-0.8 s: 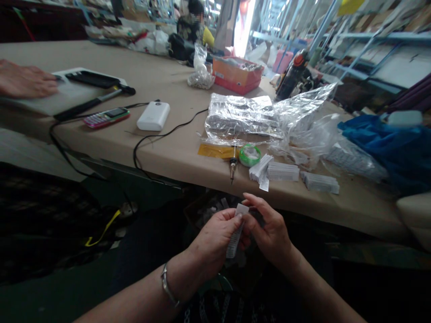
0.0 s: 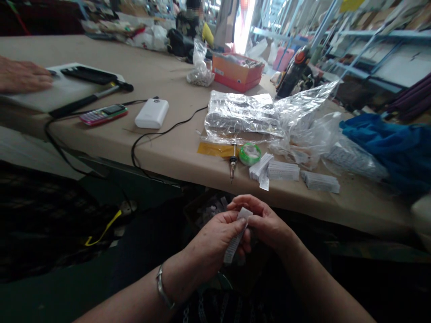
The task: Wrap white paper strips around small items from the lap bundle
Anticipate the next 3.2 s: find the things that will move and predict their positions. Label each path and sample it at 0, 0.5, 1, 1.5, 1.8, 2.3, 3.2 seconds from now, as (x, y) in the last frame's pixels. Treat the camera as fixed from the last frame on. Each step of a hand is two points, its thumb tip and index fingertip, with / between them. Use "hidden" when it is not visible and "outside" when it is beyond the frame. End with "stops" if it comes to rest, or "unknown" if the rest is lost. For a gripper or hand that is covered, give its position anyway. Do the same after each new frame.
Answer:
white paper label strip: (237, 235) (228, 227) (224, 225) (227, 203) (230, 195) (230, 193) (236, 215)
left hand: (251, 217)/(251, 234) (243, 210)/(242, 217) (235, 210)/(237, 217) (232, 201)/(234, 207) (229, 190)/(231, 194) (229, 186)/(233, 191) (212, 201)/(212, 194)
right hand: (244, 218)/(238, 206) (240, 213)/(235, 194) (235, 207)/(235, 207) (232, 198)/(233, 202) (234, 189)/(234, 194) (235, 186)/(234, 190) (246, 207)/(246, 211)

